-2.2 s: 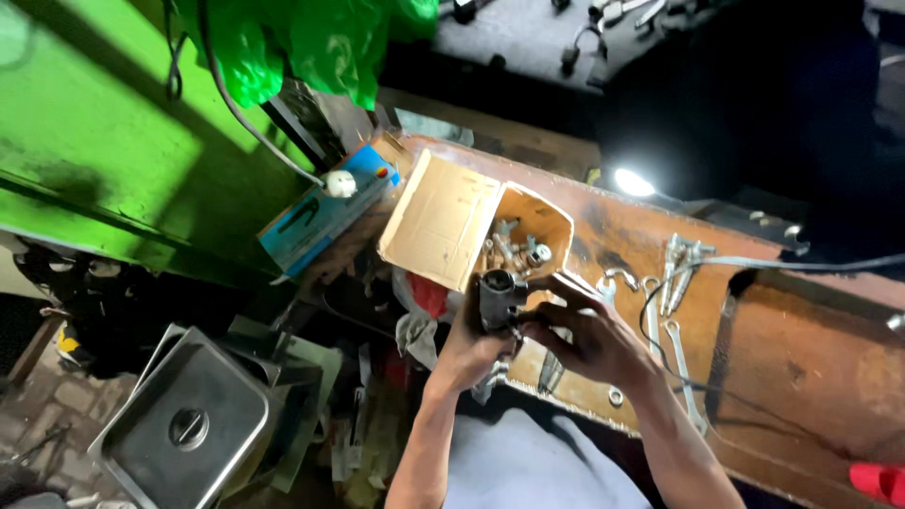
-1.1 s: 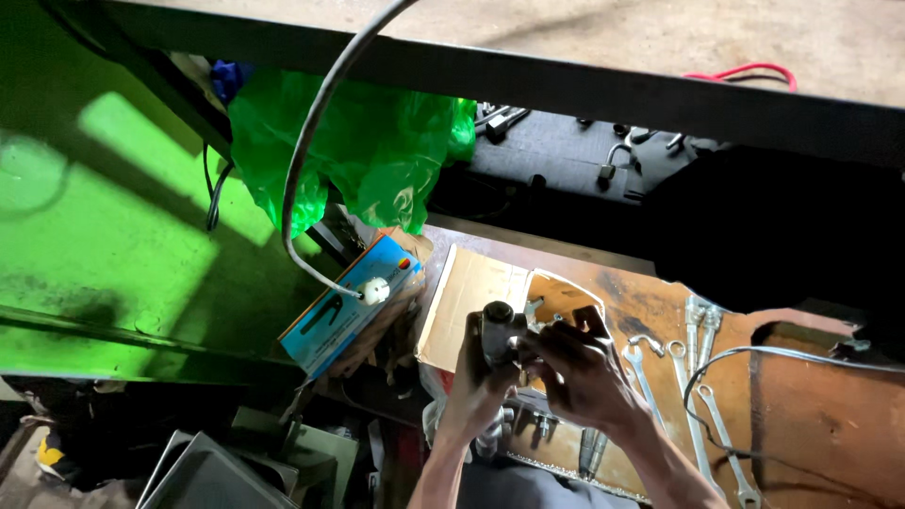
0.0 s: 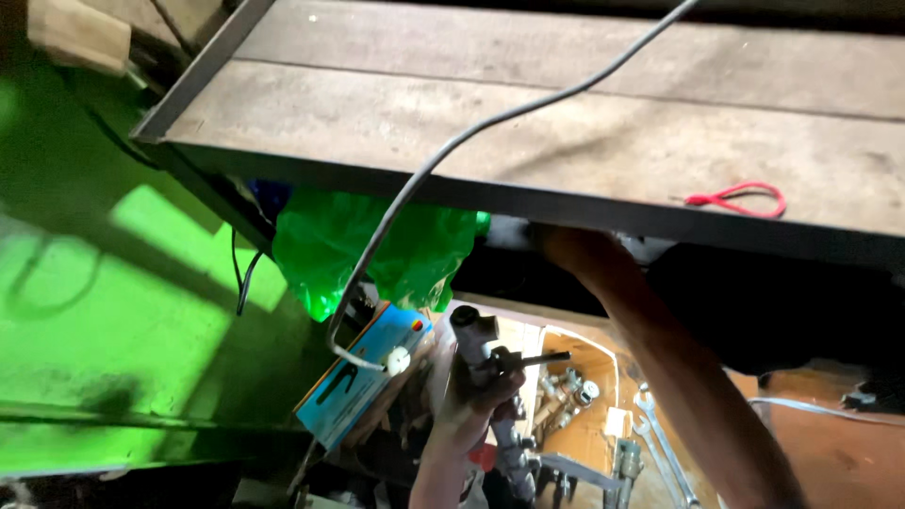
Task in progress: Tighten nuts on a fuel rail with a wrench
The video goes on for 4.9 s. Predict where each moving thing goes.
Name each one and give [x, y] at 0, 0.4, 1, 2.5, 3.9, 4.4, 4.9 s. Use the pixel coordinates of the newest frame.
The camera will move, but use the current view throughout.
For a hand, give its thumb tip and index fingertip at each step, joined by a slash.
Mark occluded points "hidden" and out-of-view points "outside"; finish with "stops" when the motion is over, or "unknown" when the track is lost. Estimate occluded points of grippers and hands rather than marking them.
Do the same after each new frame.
metal fuel rail: [493, 389] [492, 385] [517, 412] [599, 432] [606, 442] [614, 451] [615, 445]
bent metal fuel pipe with nuts: [540, 359] [543, 355] [567, 381] [657, 422] [663, 425] [672, 437] [670, 431]
U-shaped metal fuel pipe with nuts: hidden [609, 339] [582, 419] [656, 446] stops
left hand: [525, 375]/[508, 364] [522, 371]/[509, 364] [534, 378]/[528, 375] [641, 431]/[603, 394] [649, 434]/[606, 403] [658, 443]/[618, 421] [649, 438]/[612, 419]
right hand: [538, 209]/[516, 191] [592, 347]/[589, 320] [558, 425]/[556, 412] [626, 456]/[633, 444] [630, 450]/[631, 447] [634, 453]/[636, 442] [636, 450]/[644, 452]

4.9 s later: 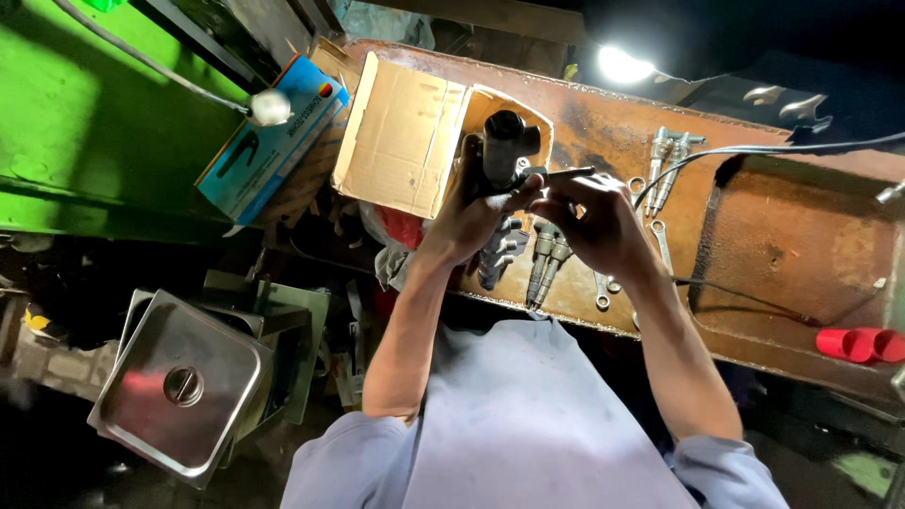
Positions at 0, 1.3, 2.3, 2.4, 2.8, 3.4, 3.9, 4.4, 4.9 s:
metal fuel rail: [502, 191] [517, 193] [516, 187] [515, 185] [516, 189] [517, 190] [525, 193] stops
bent metal fuel pipe with nuts: [566, 174] [583, 187] [583, 181] [582, 181] [582, 183] [588, 182] [595, 193] [596, 186] [597, 176]
U-shaped metal fuel pipe with nuts: [559, 201] [574, 216] [575, 211] [575, 210] [573, 210] [578, 207] [583, 216] [584, 213] [587, 203]
left hand: [538, 180]/[506, 165] [576, 189]/[515, 145] [565, 182]/[516, 144] [568, 181]/[507, 143] [572, 184]/[507, 140] [571, 174]/[556, 158] [574, 194]/[563, 167] [572, 190]/[561, 162] [567, 175]/[558, 156]
right hand: [529, 201]/[541, 206] [541, 224]/[554, 214] [545, 216]/[553, 199] [544, 211]/[550, 195] [546, 215]/[547, 205] [560, 211]/[555, 211] [568, 203]/[579, 231] [562, 211]/[568, 201] [566, 204]/[564, 194]

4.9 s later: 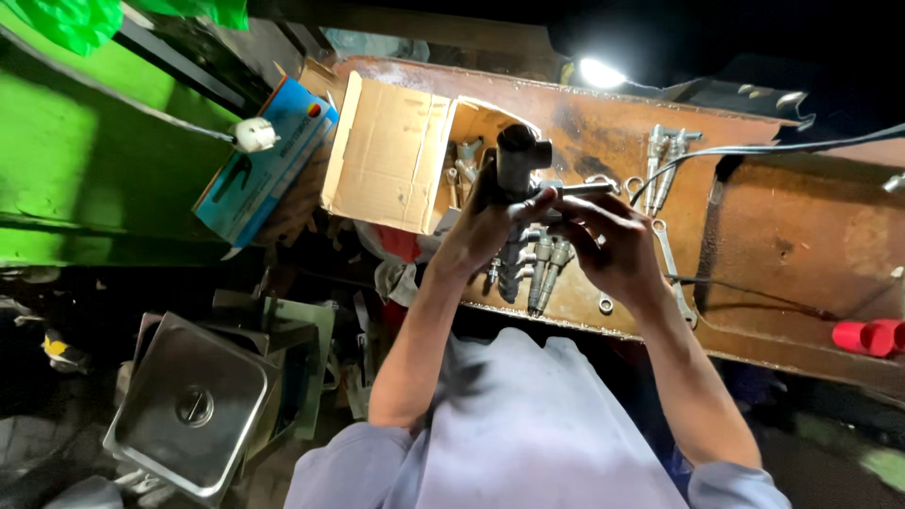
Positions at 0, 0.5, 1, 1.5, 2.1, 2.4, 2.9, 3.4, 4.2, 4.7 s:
metal fuel rail: [512, 201] [517, 207] [514, 212] [510, 214] [513, 212] [505, 216] [482, 216] [452, 227] [416, 216] [418, 218]
bent metal fuel pipe with nuts: [581, 188] [587, 196] [581, 202] [577, 204] [582, 201] [573, 200] [548, 193] [507, 193] [470, 181] [473, 183]
U-shaped metal fuel pipe with nuts: [573, 215] [578, 225] [575, 227] [571, 231] [575, 228] [570, 226] [549, 220] [511, 216] [478, 203] [483, 206]
left hand: [551, 188]/[541, 170] [569, 204]/[548, 178] [557, 205]/[548, 186] [554, 211]/[548, 192] [559, 212]/[558, 187] [538, 214]/[538, 186] [521, 205]/[497, 154] [482, 202]/[452, 180] [447, 203]/[409, 171] [460, 206]/[425, 166]
right hand: [552, 217]/[550, 207] [553, 224]/[557, 218] [541, 240]/[555, 220] [542, 239]/[546, 214] [541, 235]/[548, 224] [541, 228]/[535, 221] [521, 228]/[517, 215] [478, 237]/[480, 229] [450, 212]/[457, 227] [445, 219]/[470, 234]

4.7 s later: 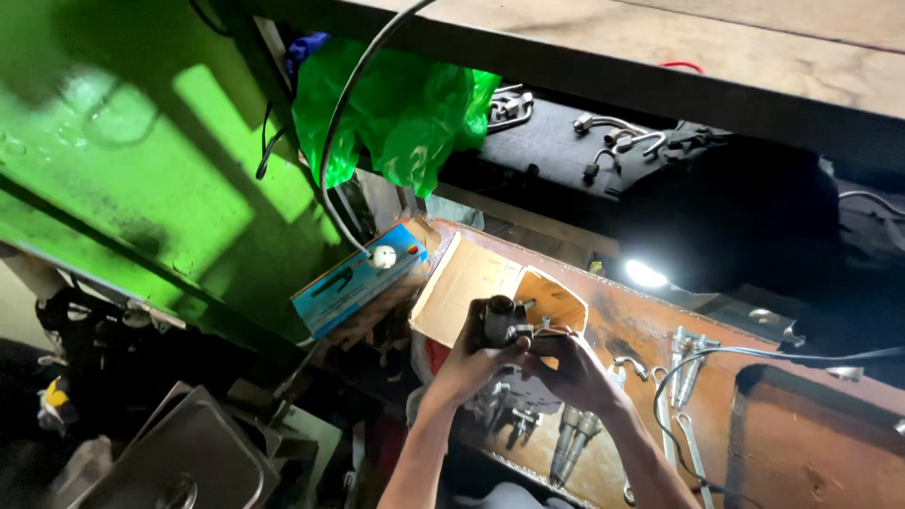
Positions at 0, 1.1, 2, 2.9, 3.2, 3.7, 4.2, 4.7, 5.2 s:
metal fuel rail: [496, 348] [498, 340] [484, 337] [480, 356] [469, 346] [466, 355] [453, 344] [470, 342] [463, 292]
bent metal fuel pipe with nuts: [546, 331] [541, 331] [531, 328] [520, 339] [521, 340] [506, 334] [496, 329] [511, 315] [500, 273]
U-shaped metal fuel pipe with nuts: [544, 352] [540, 354] [530, 348] [519, 354] [525, 353] [510, 348] [499, 338] [526, 330] [518, 288]
left hand: [534, 345]/[509, 310] [521, 340]/[502, 315] [510, 333]/[495, 307] [503, 345]/[487, 332] [511, 345]/[488, 320] [488, 333]/[480, 339] [482, 352]/[470, 333] [466, 326]/[481, 317] [472, 276]/[468, 273]
right hand: [512, 356]/[528, 374] [524, 357]/[518, 367] [508, 352]/[506, 347] [533, 337]/[517, 370] [532, 321]/[514, 349] [484, 366]/[493, 347] [472, 361]/[480, 342] [542, 151]/[538, 148] [548, 110]/[545, 93]

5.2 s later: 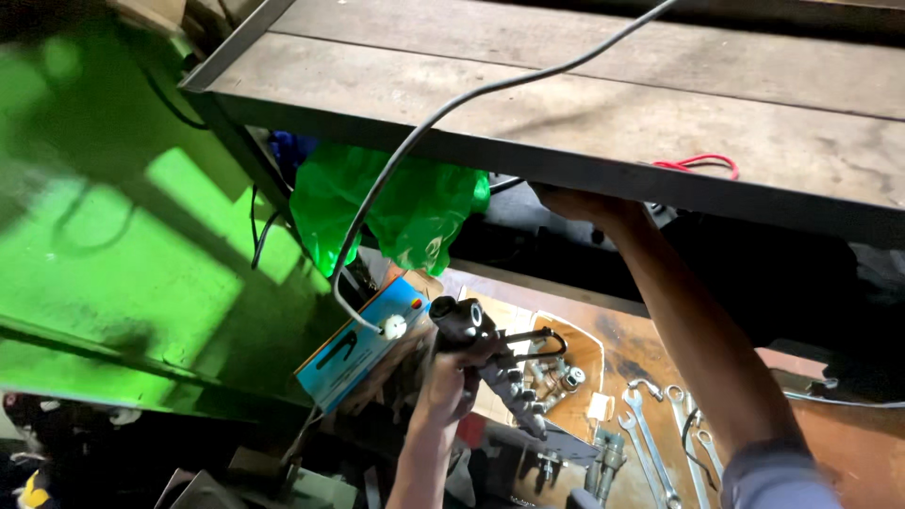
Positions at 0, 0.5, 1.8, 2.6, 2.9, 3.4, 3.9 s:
metal fuel rail: [489, 361] [485, 368] [519, 404] [527, 407] [521, 400] [523, 409] [521, 413]
bent metal fuel pipe with nuts: [525, 336] [521, 338] [561, 360] [567, 365] [561, 358] [562, 367] [561, 374]
U-shaped metal fuel pipe with nuts: [546, 351] [544, 356] [585, 378] [590, 383] [584, 376] [586, 386] [580, 392]
curved metal fuel pipe with nuts: hidden [622, 349] [594, 428] [589, 422] [591, 422] [588, 426] [594, 437]
left hand: [497, 342]/[492, 340] [489, 343]/[484, 356] [530, 405]/[533, 376] [543, 400]/[541, 379] [537, 400]/[530, 379] [535, 399]/[541, 379] [530, 388]/[527, 366]
right hand: [555, 167]/[548, 148] [613, 364]/[599, 331] [579, 427]/[579, 420] [579, 428]/[577, 410] [577, 437]/[578, 418] [570, 444]/[570, 407] [567, 462]/[566, 428]

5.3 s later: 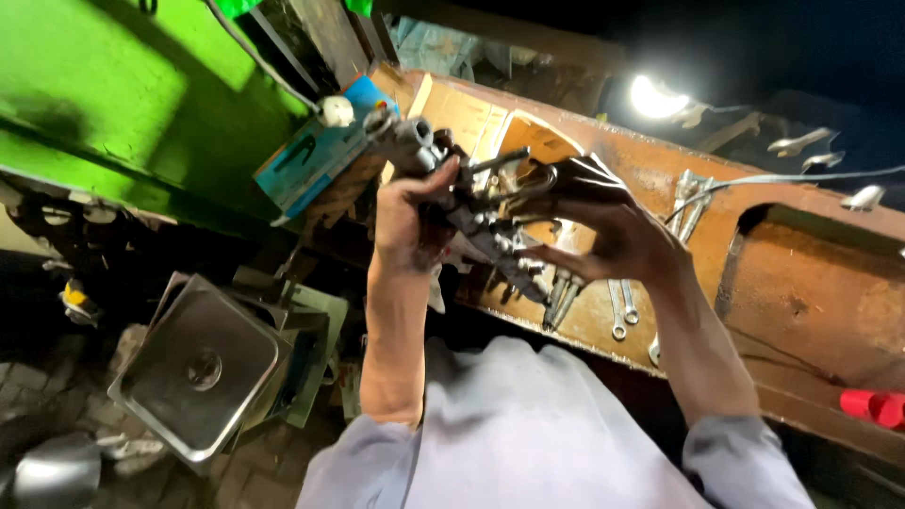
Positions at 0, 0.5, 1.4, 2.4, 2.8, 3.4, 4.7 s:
metal fuel rail: [455, 208] [453, 206] [453, 203] [456, 211] [450, 213] [429, 223] [422, 163]
bent metal fuel pipe with nuts: [498, 161] [494, 163] [491, 155] [504, 172] [495, 171] [481, 184] [455, 138]
U-shaped metal fuel pipe with nuts: [526, 184] [525, 186] [520, 177] [532, 189] [523, 189] [500, 196] [477, 156]
curved metal fuel pipe with nuts: [529, 202] [526, 205] [519, 208] [527, 209] [521, 211] [495, 222] [479, 177]
left hand: [451, 159]/[462, 155] [447, 165]/[459, 159] [453, 174]/[460, 166] [460, 199]/[471, 179] [460, 179]/[460, 170] [457, 203]/[434, 169] [421, 125]/[420, 118]
right hand: [515, 249]/[507, 218] [511, 240]/[507, 223] [523, 228]/[512, 211] [506, 244]/[503, 234] [514, 235]/[504, 221] [472, 242]/[469, 234] outside

